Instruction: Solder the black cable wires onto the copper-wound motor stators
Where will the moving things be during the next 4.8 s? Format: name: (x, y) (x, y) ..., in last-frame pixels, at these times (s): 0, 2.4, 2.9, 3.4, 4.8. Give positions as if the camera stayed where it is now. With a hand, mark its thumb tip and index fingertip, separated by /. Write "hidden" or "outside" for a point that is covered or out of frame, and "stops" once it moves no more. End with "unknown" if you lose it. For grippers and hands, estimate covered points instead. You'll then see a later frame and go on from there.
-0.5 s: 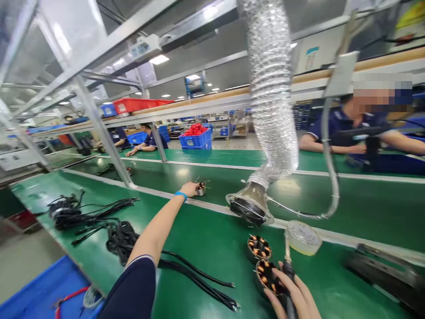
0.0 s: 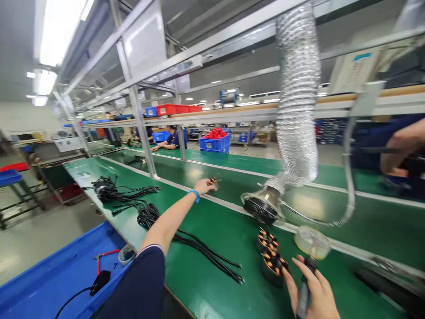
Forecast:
soldering iron: (307, 282) hidden hidden hidden (320, 314)
copper-wound motor stator: (212, 184) (347, 297) stops
black power cable: hidden (156, 222) (154, 223) (167, 201) (181, 209)
thin silver solder wire: hidden (165, 187) (171, 188) (181, 178) (218, 201)
left hand: (214, 188)/(212, 186) (150, 215)/(162, 215) (144, 221)/(156, 217) (163, 201)/(170, 197) (228, 256)/(230, 251)

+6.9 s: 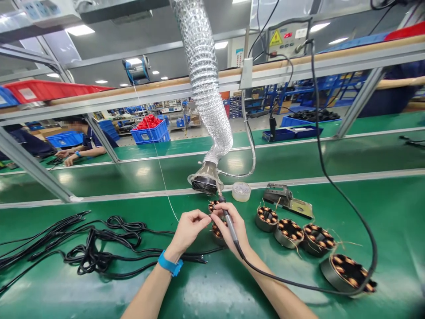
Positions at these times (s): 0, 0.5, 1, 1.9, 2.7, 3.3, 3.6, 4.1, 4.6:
soldering iron: (228, 222) (222, 220) (225, 222) (246, 229) (245, 228) (242, 228) (242, 227) (240, 233) (241, 233)
thin silver solder wire: (161, 168) (152, 173) (155, 175) (160, 177) (158, 177) (159, 174) stops
right hand: (214, 215)/(216, 209) (209, 219)/(208, 210) (214, 218)/(212, 211) (231, 220)/(223, 224) (231, 220)/(224, 224) (228, 219)/(220, 221) (227, 218)/(220, 220) (226, 226)/(220, 231) (228, 226)/(222, 232)

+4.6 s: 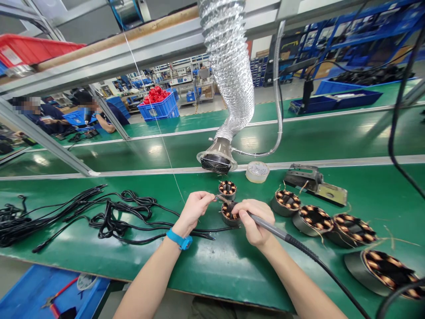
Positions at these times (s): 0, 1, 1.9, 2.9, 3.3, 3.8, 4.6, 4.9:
soldering iron: (257, 220) (262, 220) (231, 204) (268, 221) (264, 223) (270, 221) (235, 206) (230, 209)
left hand: (216, 194)/(214, 202) (217, 194)/(216, 203) (218, 199)/(219, 204) (215, 201)/(217, 206) (216, 201)/(217, 206) (216, 201)/(217, 206) (219, 200)/(218, 205) (220, 203)/(219, 205)
right hand: (242, 211)/(235, 216) (245, 210)/(238, 214) (224, 200)/(216, 191) (251, 209)/(242, 214) (244, 212)/(237, 218) (252, 209)/(242, 215) (226, 203)/(220, 192) (225, 205)/(213, 196)

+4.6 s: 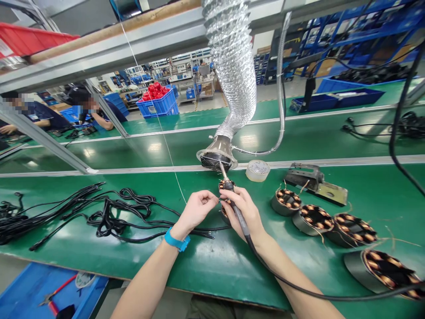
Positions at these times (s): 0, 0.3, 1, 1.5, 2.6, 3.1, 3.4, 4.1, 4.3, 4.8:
soldering iron: (235, 206) (230, 209) (233, 211) (239, 210) (264, 246) (268, 243) (270, 243) (272, 244) (272, 244) (267, 238)
left hand: (219, 199)/(218, 204) (220, 202)/(219, 204) (220, 204)/(216, 209) (217, 205)/(216, 210) (217, 208)/(215, 213) (216, 208)/(214, 213) (216, 207)/(214, 213) (216, 209)/(215, 213) (216, 209)/(215, 214) (219, 206)/(214, 213)
right hand: (226, 202)/(221, 191) (225, 204)/(213, 195) (226, 209)/(218, 199) (228, 206)/(226, 197) (246, 229)/(237, 234) (248, 226)/(239, 231) (249, 227)/(240, 232) (252, 227)/(242, 231) (253, 227)/(243, 231) (252, 221)/(242, 220)

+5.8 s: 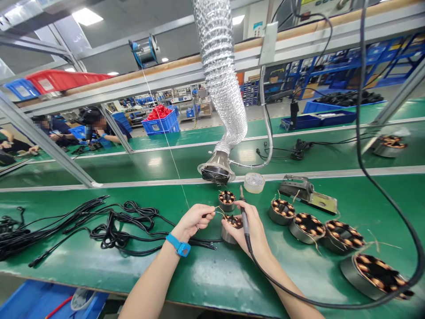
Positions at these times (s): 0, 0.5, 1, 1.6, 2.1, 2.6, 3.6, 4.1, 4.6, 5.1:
soldering iron: (244, 219) (244, 220) (241, 219) (242, 218) (242, 219) (242, 219) (260, 238) (256, 248) (256, 249) (260, 250)
copper-wound motor stator: (232, 228) (234, 217) (233, 217) stops
thin silver solder wire: (171, 155) (175, 156) (174, 158) (173, 159) (171, 159) (179, 162) (175, 163) stops
right hand: (227, 220)/(234, 203) (231, 219)/(235, 203) (230, 221)/(232, 203) (229, 221)/(233, 203) (229, 221)/(233, 203) (229, 221)/(233, 203) (244, 221)/(238, 217) (242, 234)/(233, 238) (242, 234)/(233, 237) (246, 235)/(236, 239)

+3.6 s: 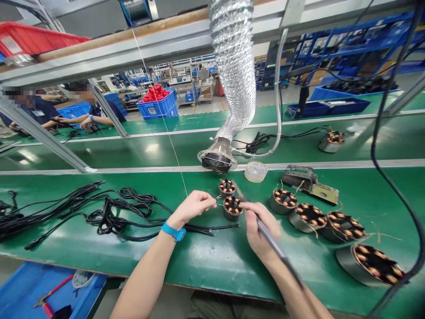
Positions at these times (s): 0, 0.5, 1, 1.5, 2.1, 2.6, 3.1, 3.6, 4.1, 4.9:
soldering iron: (263, 229) (259, 239) (259, 240) (263, 241) (239, 215) (243, 213) (265, 239) (260, 238) (267, 236) (270, 237)
right hand: (247, 211)/(240, 207) (244, 224)/(235, 228) (244, 224)/(235, 227) (249, 226)/(238, 229) (228, 209)/(226, 201) (231, 206)/(233, 199) (248, 224)/(241, 227) (243, 222)/(236, 226) (251, 222)/(243, 223) (253, 222)/(245, 223)

